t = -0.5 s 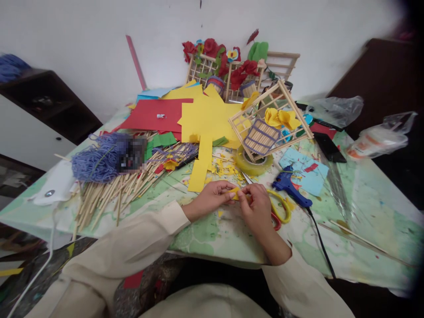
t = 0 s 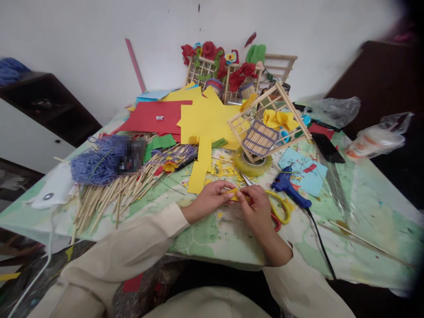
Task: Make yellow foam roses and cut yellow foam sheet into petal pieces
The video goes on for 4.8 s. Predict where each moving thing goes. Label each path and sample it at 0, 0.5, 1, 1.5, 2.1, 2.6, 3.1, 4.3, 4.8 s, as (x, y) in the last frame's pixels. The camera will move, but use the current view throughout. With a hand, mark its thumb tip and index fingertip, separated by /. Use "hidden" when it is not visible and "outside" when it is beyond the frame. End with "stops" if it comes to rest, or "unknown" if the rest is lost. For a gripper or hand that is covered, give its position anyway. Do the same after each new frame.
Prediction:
left hand: (238, 196)/(236, 190) (233, 187)/(235, 189) (238, 195)/(235, 191) (237, 193)/(232, 191) (236, 191)/(230, 191) (236, 191)/(231, 191) (235, 188)/(232, 191) (234, 190)/(229, 188) (234, 193)/(233, 187)

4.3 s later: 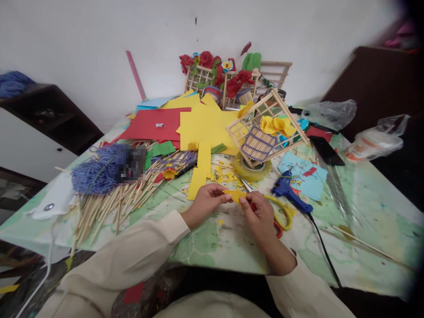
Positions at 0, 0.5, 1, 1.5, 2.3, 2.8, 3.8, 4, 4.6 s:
small yellow foam piece: (235, 196) (237, 200) (237, 199) (235, 218) (229, 207) (227, 200) (217, 183) (217, 184) (218, 188)
scissors with red and yellow handles: (268, 205) (268, 205) (268, 205) (268, 205) (268, 205) (268, 205) (271, 203) (270, 205) (249, 210)
left hand: (233, 197)/(228, 194) (234, 200)/(233, 194) (233, 197)/(228, 184) (236, 210)/(237, 185) (237, 208)/(234, 193) (234, 198)/(231, 197) (223, 184)/(222, 183) (223, 184)/(221, 184) (225, 187)/(224, 186)
right hand: (242, 198)/(244, 207) (241, 199)/(240, 195) (247, 196)/(247, 196) (234, 205)/(234, 201) (237, 202)/(237, 206) (249, 200)/(245, 199) (269, 208)/(272, 189) (262, 211)/(264, 191) (244, 218)/(243, 195)

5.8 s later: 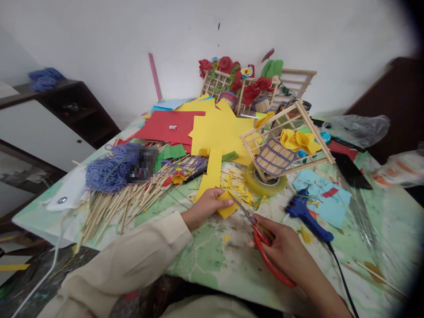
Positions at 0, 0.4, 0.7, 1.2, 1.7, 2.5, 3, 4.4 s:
small yellow foam piece: (227, 205) (228, 212) (229, 209) (229, 198) (239, 206) (242, 211) (238, 205) (240, 208)
scissors with red and yellow handles: (258, 231) (257, 234) (263, 228) (267, 213) (273, 217) stops
left hand: (236, 203)/(235, 204) (239, 212)/(238, 209) (238, 208)/(235, 210) (234, 197)/(235, 196) (242, 214)/(248, 212) (241, 215)/(242, 208) (242, 211)/(240, 195) (244, 215)/(242, 199)
right hand: (254, 239)/(249, 215) (251, 242)/(248, 217) (255, 234)/(256, 214) (266, 218)/(270, 204) (237, 212)/(236, 198) (246, 212)/(244, 217) (243, 211)/(244, 214) (242, 212)/(243, 212)

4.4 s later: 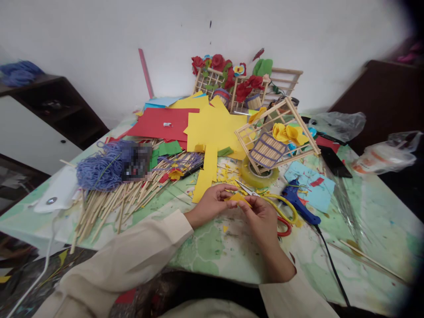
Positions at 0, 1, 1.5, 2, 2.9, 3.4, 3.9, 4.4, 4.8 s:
left hand: (241, 204)/(239, 190) (239, 204)/(238, 191) (240, 204)/(239, 192) (240, 201)/(235, 207) (241, 203)/(232, 211) (242, 200)/(232, 210) (238, 195)/(229, 206) (240, 208)/(243, 197) (238, 203)/(237, 197)
right hand: (240, 202)/(240, 202) (239, 201)/(239, 209) (240, 202)/(241, 210) (241, 200)/(243, 209) (238, 204)/(246, 217) (245, 200)/(253, 217) (254, 196)/(254, 210) (247, 200)/(245, 217) (242, 205)/(239, 205)

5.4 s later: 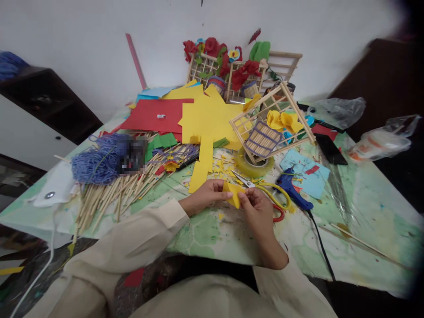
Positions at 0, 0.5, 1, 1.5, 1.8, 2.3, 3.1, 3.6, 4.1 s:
small yellow foam piece: (234, 194) (227, 184) (221, 173) (217, 167) (220, 170) stops
scissors with red and yellow handles: (260, 192) (258, 192) (262, 192) (259, 210) (250, 207) stops
left hand: (234, 195)/(233, 194) (230, 186)/(231, 184) (224, 177)/(223, 173) (217, 170)/(218, 162) (221, 175)/(222, 169) (224, 177)/(224, 171) (223, 177)/(223, 171) (222, 176)/(222, 171) (219, 171)/(219, 173)
right hand: (240, 192)/(242, 197) (262, 200)/(263, 191) (267, 200)/(274, 185) (250, 217)/(256, 196) (243, 216)/(247, 194) (240, 216)/(244, 196) (243, 217)/(243, 191) (244, 215)/(243, 192) (240, 215)/(243, 195)

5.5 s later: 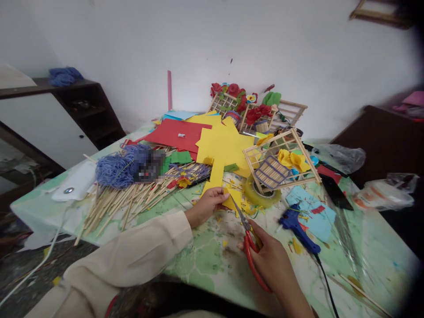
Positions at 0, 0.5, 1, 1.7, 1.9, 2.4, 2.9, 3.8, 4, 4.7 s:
small yellow foam piece: (233, 199) (234, 203) (233, 202) (231, 204) (232, 206) (229, 199) (222, 197) (233, 191) (240, 198) (240, 202)
scissors with red and yellow handles: (250, 233) (250, 234) (247, 230) (247, 231) (247, 232) (262, 232) (266, 228) (272, 230) stops
left hand: (232, 196)/(231, 198) (234, 202)/(234, 203) (233, 199)/(233, 201) (233, 201)/(230, 203) (234, 202)/(230, 204) (234, 203)/(229, 199) (227, 196)/(224, 190) (233, 194)/(231, 187) (236, 189)/(235, 184) (240, 201)/(234, 202)
right hand: (243, 240)/(246, 220) (243, 240)/(247, 220) (240, 238)/(243, 218) (239, 239)/(244, 217) (239, 239)/(244, 219) (253, 231)/(262, 219) (263, 230)/(268, 220) (246, 204)/(243, 211) unknown

